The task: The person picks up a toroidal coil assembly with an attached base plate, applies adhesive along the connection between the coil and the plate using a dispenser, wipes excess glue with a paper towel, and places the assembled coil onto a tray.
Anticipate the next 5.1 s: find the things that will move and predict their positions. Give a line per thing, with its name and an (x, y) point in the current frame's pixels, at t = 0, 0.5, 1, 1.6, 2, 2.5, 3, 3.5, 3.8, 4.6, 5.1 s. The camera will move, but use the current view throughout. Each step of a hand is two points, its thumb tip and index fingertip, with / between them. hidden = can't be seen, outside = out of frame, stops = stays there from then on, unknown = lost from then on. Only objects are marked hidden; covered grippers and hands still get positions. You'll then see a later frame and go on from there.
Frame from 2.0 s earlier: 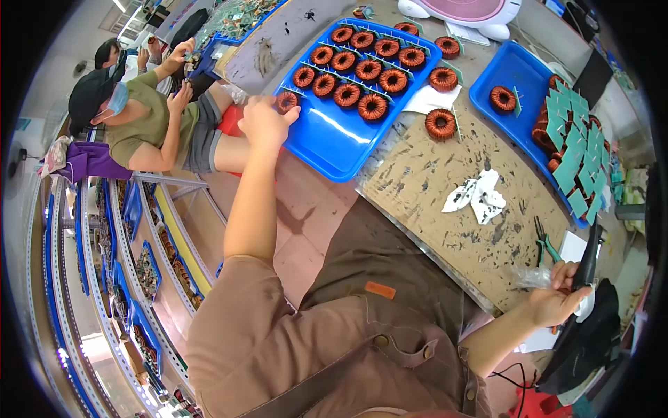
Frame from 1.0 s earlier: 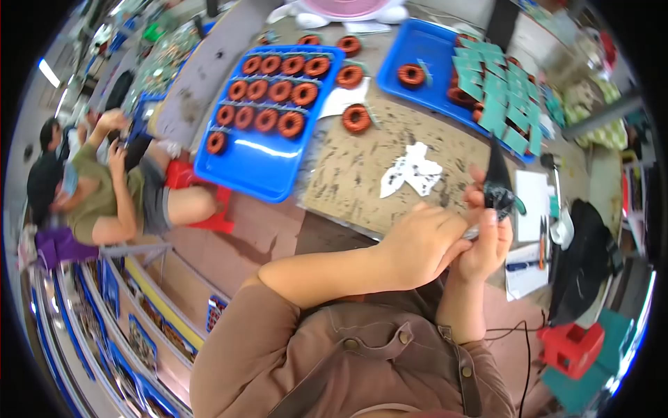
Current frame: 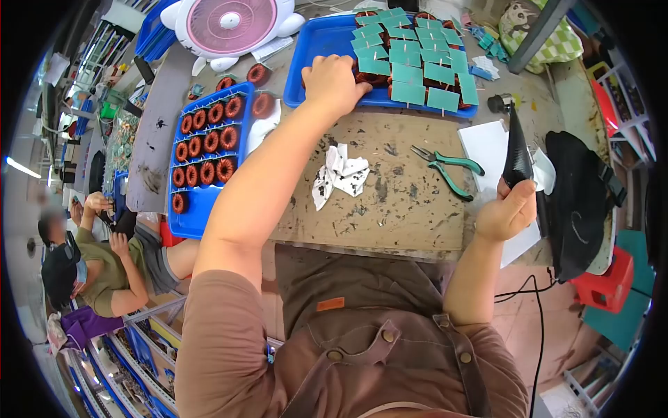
black cone-shaped glue bag: (517, 155) (523, 159) (440, 187) (375, 160) (390, 165) (406, 170) (408, 167) (414, 188) (409, 182) (395, 162) (398, 164)
copper toroidal coil with green base plate: (371, 70) (339, 113) (361, 214) (373, 217) (370, 222) (368, 223) (362, 205) stops
left hand: (365, 85)/(349, 69) (328, 108)/(333, 109) (323, 212)/(363, 196) (370, 251)/(336, 220) (359, 249)/(339, 209) (331, 226)/(354, 203) (353, 228)/(352, 192) (328, 206)/(363, 203) (349, 220)/(353, 196) (364, 229)/(350, 198) (357, 220)/(365, 194)
right hand: (532, 183)/(503, 184) (532, 180)/(511, 171) (399, 232)/(425, 196) (386, 212)/(383, 187) (386, 242)/(397, 201) (395, 259)/(411, 195) (365, 222)/(391, 176) (366, 242)/(396, 188) (362, 234)/(389, 186) (375, 225)/(400, 195) (375, 234)/(392, 182)

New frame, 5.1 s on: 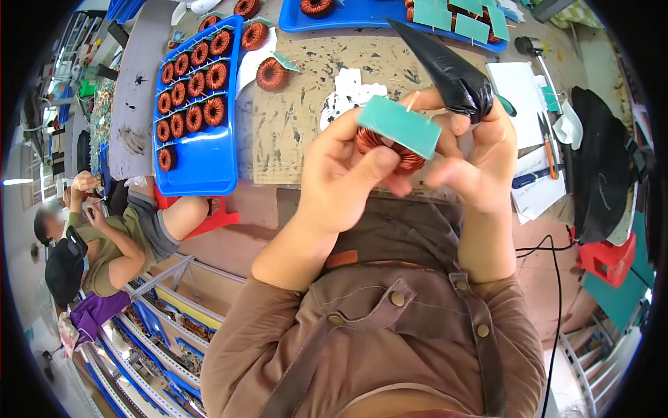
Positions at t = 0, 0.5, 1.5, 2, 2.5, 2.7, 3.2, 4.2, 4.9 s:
black cone-shaped glue bag: (452, 78) (470, 94) (452, 95) (465, 89) (470, 97) (471, 89) (432, 74) (461, 77) (474, 84)
copper toroidal coil with green base plate: (395, 138) (391, 161) (385, 154) (373, 147) (388, 147) (391, 131) (401, 148) (409, 150) (392, 150)
left hand: (397, 150)/(401, 119) (364, 153)/(415, 137) (402, 178)/(396, 138) (330, 125)/(393, 126) (355, 141)/(397, 116) (385, 158)/(384, 117) (422, 196)/(388, 150) (420, 196)/(394, 153) (397, 171)/(364, 134)
right hand: (422, 170)/(443, 102) (424, 182)/(460, 127) (410, 180)/(434, 119) (428, 173)/(450, 104) (411, 181)/(451, 136) (423, 141)/(452, 115) (422, 124)/(434, 108) (441, 170)/(443, 102) (432, 175)/(459, 114)

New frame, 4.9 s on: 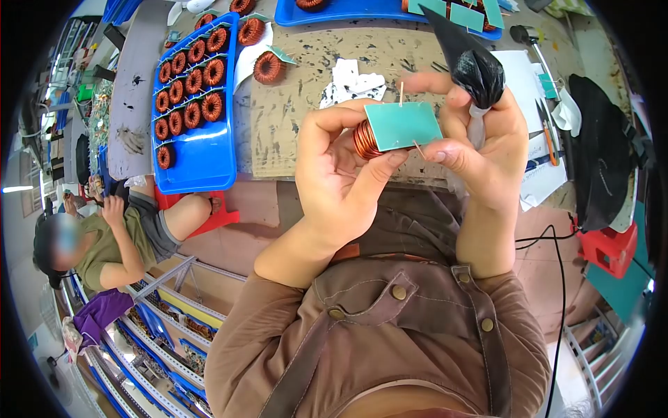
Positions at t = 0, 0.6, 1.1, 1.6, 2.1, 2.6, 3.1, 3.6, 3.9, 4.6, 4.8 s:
black cone-shaped glue bag: (470, 63) (464, 67) (447, 51) (501, 74) (519, 79) (490, 191) (454, 179) stops
copper toroidal coil with green base plate: (391, 131) (392, 138) (386, 129) (379, 135) (385, 135) (373, 123) (369, 127) (368, 128) (367, 127) (372, 125) (372, 124)
left hand: (398, 152)/(363, 116) (393, 159)/(363, 122) (384, 134)/(372, 110) (334, 125)/(389, 108) (339, 120)/(395, 111) (353, 115)/(374, 102) (355, 121)/(365, 102) (354, 120)/(364, 101) (354, 120)/(366, 102) (347, 114)/(375, 106) (345, 114)/(375, 105)
right hand: (433, 153)/(457, 94) (429, 155)/(461, 113) (448, 109)/(441, 82) (524, 116)/(478, 109) (540, 122)/(504, 105) (512, 247)/(527, 199) (463, 207)/(494, 198) (464, 205)/(496, 209) (465, 205)/(499, 209) (462, 198)/(494, 203) (459, 197)/(491, 200)

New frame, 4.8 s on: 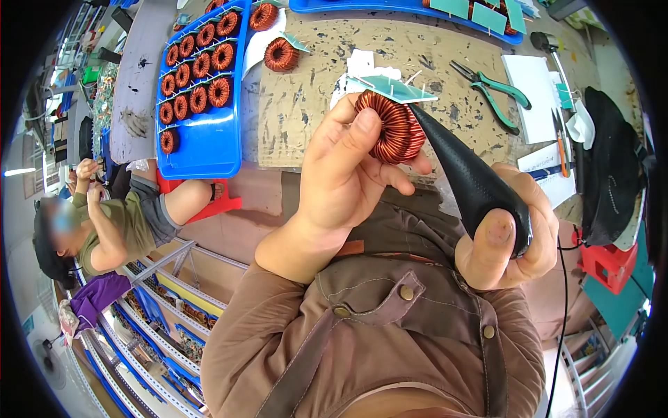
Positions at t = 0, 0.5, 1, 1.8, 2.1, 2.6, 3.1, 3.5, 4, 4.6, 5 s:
black cone-shaped glue bag: (475, 185) (479, 180) (484, 179) (570, 146) (514, 196) (472, 188) (480, 184) (487, 179) (496, 176) (498, 175) (497, 191)
left hand: (362, 108)/(395, 101) (357, 105)/(400, 103) (350, 106)/(400, 103) (377, 138)/(397, 90) (323, 123)/(418, 100) (329, 132)/(412, 105) (342, 132)/(418, 107) (327, 128)/(409, 96) (319, 120)/(417, 98) (302, 119)/(412, 96) (331, 120)/(415, 103)
right hand: (478, 208)/(509, 213) (481, 198)/(509, 209) (487, 193)/(511, 210) (584, 203)/(556, 143) (526, 252)/(529, 208) (492, 220)/(503, 200) (507, 207)/(508, 189) (517, 200)/(504, 179) (519, 195)/(513, 158) (520, 193)/(510, 165) (515, 222)/(509, 188)

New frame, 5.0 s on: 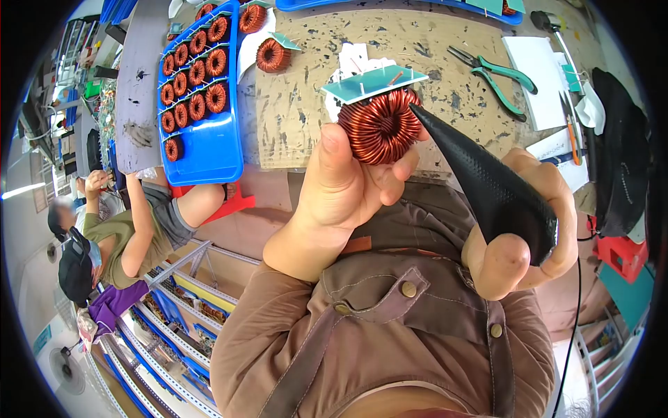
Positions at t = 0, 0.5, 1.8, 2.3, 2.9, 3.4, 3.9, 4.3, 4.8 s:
black cone-shaped glue bag: (496, 193) (472, 188) (505, 187) (489, 187) (588, 185) (508, 199) (501, 189) stops
copper toroidal coil with green base plate: (380, 119) (381, 122) (387, 113) (391, 117) (385, 108) (391, 117) (394, 119) stops
left hand: (305, 128)/(406, 96) (310, 142)/(401, 91) (341, 122)/(388, 82) (348, 126)/(394, 89) (365, 128)/(388, 105) (358, 121)/(399, 113) (359, 120)/(400, 116) (356, 119)/(403, 107) (360, 121)/(407, 105)
right hand: (514, 232)/(512, 187) (492, 218)/(505, 198) (515, 222)/(527, 200) (492, 198)/(517, 207) (593, 263)/(576, 174) (515, 237)/(528, 220) (508, 219)/(521, 216) (511, 210)/(521, 211) (526, 225)/(517, 184)

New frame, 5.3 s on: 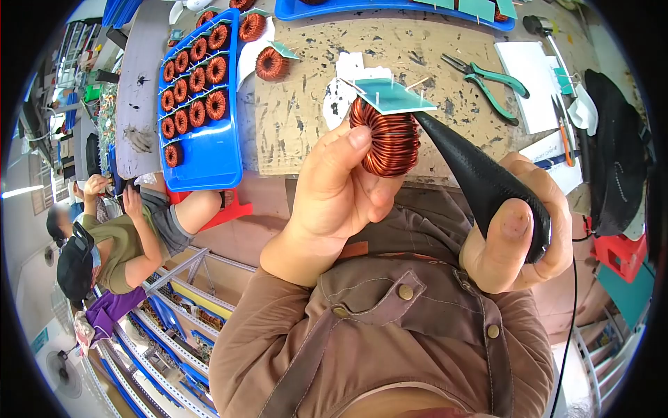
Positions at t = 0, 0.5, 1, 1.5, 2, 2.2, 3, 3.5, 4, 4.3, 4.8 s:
black cone-shaped glue bag: (491, 188) (491, 189) (490, 188) (553, 196) (508, 205) (482, 202) (475, 190) (478, 189) (487, 187) (486, 184) (492, 180)
copper toroidal coil with green base plate: (386, 130) (383, 132) (382, 132) (380, 129) (371, 129) (383, 128) stops
left hand: (354, 126)/(403, 116) (347, 135)/(401, 124) (347, 135)/(404, 125) (354, 138)/(393, 106) (331, 149)/(393, 97) (335, 135)/(404, 110) (341, 144)/(405, 110) (341, 147)/(405, 109) (336, 143)/(408, 111) (337, 141)/(407, 106) (308, 134)/(403, 104)
right hand: (508, 214)/(510, 175) (513, 215)/(510, 174) (514, 219)/(505, 183) (600, 276)/(565, 199) (517, 256)/(525, 222) (491, 235)/(509, 222) (500, 219)/(506, 171) (499, 218)/(504, 179) (506, 208)/(505, 188) (511, 208)/(506, 182) (519, 199)/(508, 166)

